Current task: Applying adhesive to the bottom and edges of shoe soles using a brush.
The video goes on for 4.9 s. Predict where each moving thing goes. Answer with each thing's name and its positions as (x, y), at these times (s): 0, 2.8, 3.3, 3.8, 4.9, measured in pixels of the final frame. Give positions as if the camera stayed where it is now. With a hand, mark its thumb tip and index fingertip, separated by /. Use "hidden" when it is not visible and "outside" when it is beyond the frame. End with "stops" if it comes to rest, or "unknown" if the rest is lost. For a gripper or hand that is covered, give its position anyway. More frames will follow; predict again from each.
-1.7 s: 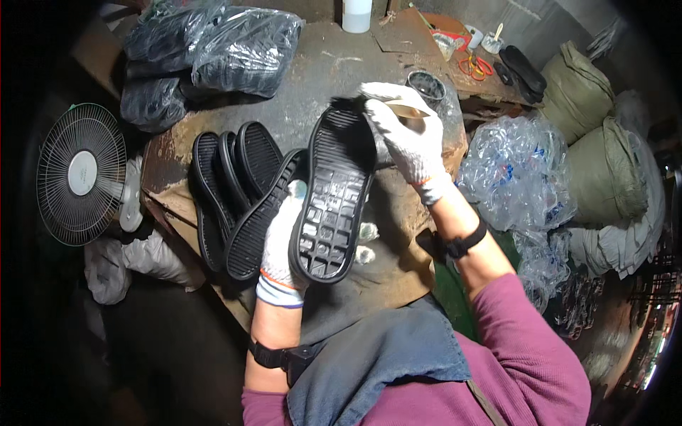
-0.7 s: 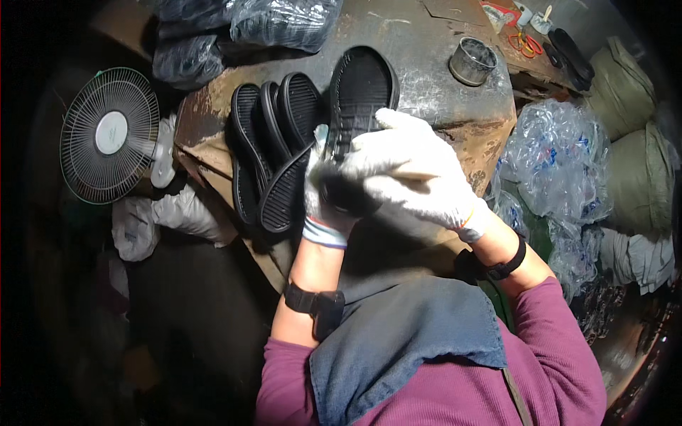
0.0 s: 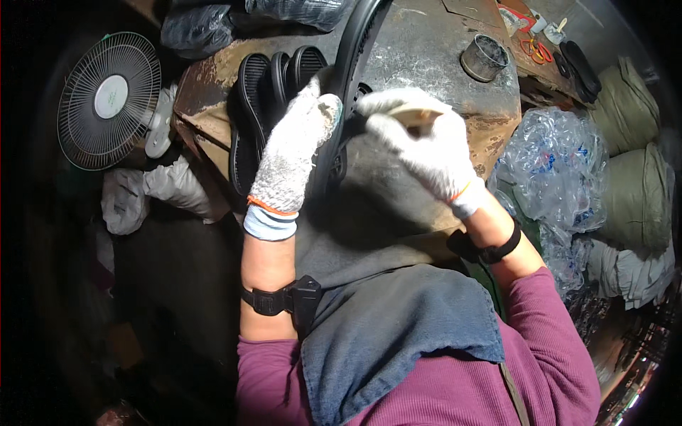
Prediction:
wooden-handled glue brush: (394, 114) hidden (479, 24) (417, 36) (467, 75)
black rubber shoe sole: hidden (223, 170) (327, 41) (374, 114) (383, 125)
left hand: (323, 123)/(326, 100) (263, 173)/(249, 168) (251, 80)/(333, 45) (311, 116)/(372, 118) (316, 121)/(364, 124)

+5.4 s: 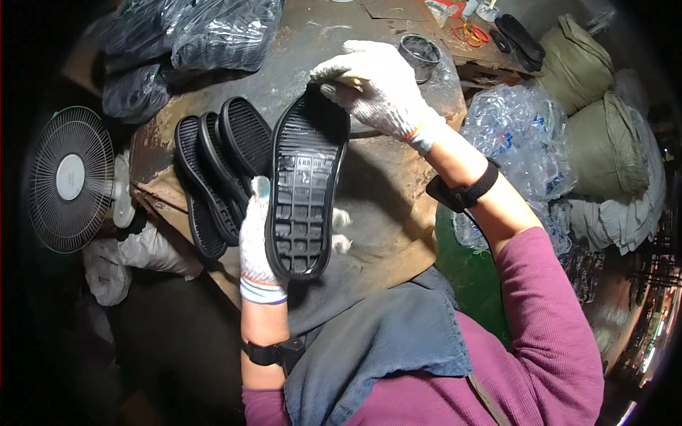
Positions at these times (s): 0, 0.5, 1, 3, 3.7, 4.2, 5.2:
wooden-handled glue brush: (343, 82) (318, 128) (307, 149) (452, 29) hidden hidden (377, 40)
black rubber shoe sole: (306, 181) (302, 177) (301, 167) hidden hidden hidden hidden
black rubber shoe sole: (248, 144) (248, 144) (248, 144) (248, 144) (248, 144) (248, 144) (270, 118)
left hand: (253, 181)/(321, 175) (256, 182)/(305, 164) (261, 164)/(309, 138) (242, 411)/(234, 399) (295, 197)/(271, 182) (263, 192)/(266, 194) (236, 140)/(279, 102)
right hand: (326, 85)/(322, 76) (306, 140)/(297, 125) (305, 160)/(293, 146) (452, 33)/(448, 21) (466, 32)/(460, 29) (441, 50)/(440, 38) (353, 58)/(358, 46)

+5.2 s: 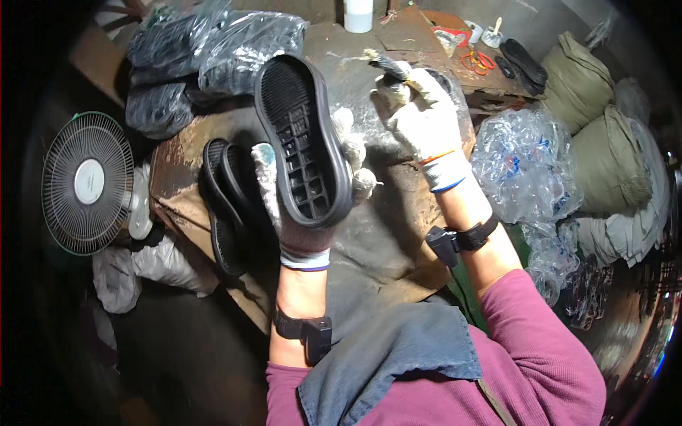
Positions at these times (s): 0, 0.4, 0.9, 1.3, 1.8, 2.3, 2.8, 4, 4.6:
wooden-handled glue brush: (401, 75) (392, 91) (357, 177) (378, 222) (387, 146) (363, 119) (357, 161) (356, 191) (361, 90)
black rubber shoe sole: (302, 142) (351, 180) (336, 175) (327, 170) (336, 197) (340, 202) (332, 208) (308, 176) (241, 402)
left hand: (271, 160)/(314, 128) (305, 177)/(361, 176) (299, 182)/(340, 172) (295, 171)/(327, 166) (307, 196)/(346, 198) (300, 193)/(357, 192) (297, 208)/(350, 205) (282, 203)/(287, 181) (224, 414)/(229, 383)
right hand: (379, 91)/(384, 79) (401, 89)/(391, 79) (354, 185)/(350, 166) (371, 232)/(366, 216) (369, 148)/(366, 137) (351, 129)/(346, 114) (354, 168)/(346, 157) (339, 202)/(333, 191) (365, 95)/(356, 81)

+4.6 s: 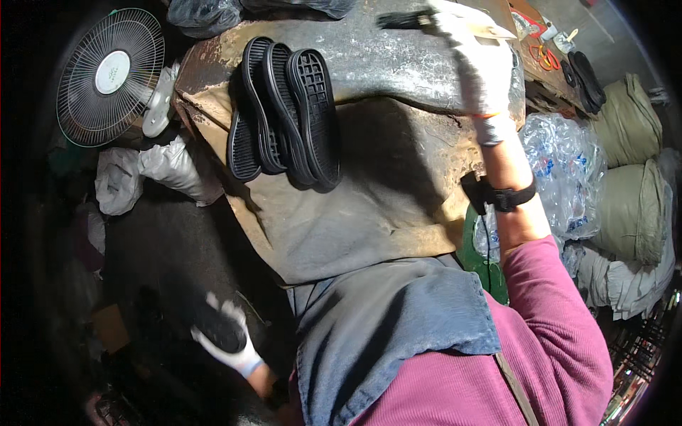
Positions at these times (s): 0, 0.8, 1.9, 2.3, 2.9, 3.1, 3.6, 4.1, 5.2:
wooden-handled glue brush: (439, 21) hidden (544, 74) (459, 32) (400, 145) (424, 158) (474, 85) (458, 46) (395, 163)
black rubber shoe sole: (315, 117) (328, 120) (391, 48) (404, 85) (379, 84) (390, 77) (404, 115) (393, 115) (360, 76)
left hand: (192, 333)/(206, 299) (334, 111)/(341, 106) (333, 53)/(384, 53) (344, 90)/(403, 90) (328, 84)/(385, 86) (335, 75)/(380, 82) (349, 110)/(394, 126) (343, 108)/(399, 112) (305, 81)/(350, 81)
right hand: (443, 27)/(436, 13) (506, 61)/(505, 66) (546, 73)/(545, 65) (461, 39)/(462, 21) (389, 151)/(384, 133) (410, 166)/(404, 150) (469, 83)/(469, 75) (448, 44)/(446, 32) (391, 166)/(384, 151)

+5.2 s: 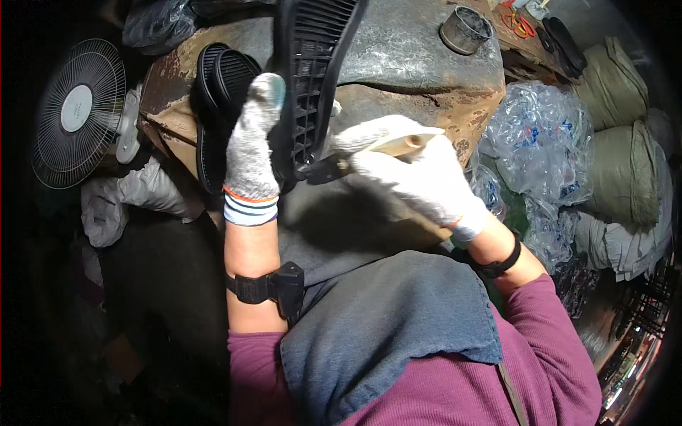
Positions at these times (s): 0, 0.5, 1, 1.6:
wooden-handled glue brush: (362, 158) (401, 44) outside (498, 15)
black rubber shoe sole: (309, 69) (318, 141) hidden hidden
left hand: (254, 85)/(304, 76) (273, 157)/(294, 131) (264, 390)/(256, 379) (276, 149)/(238, 139)
right hand: (358, 163)/(348, 146) (387, 50)/(388, 37) (447, 4)/outside (495, 12)/(492, 0)

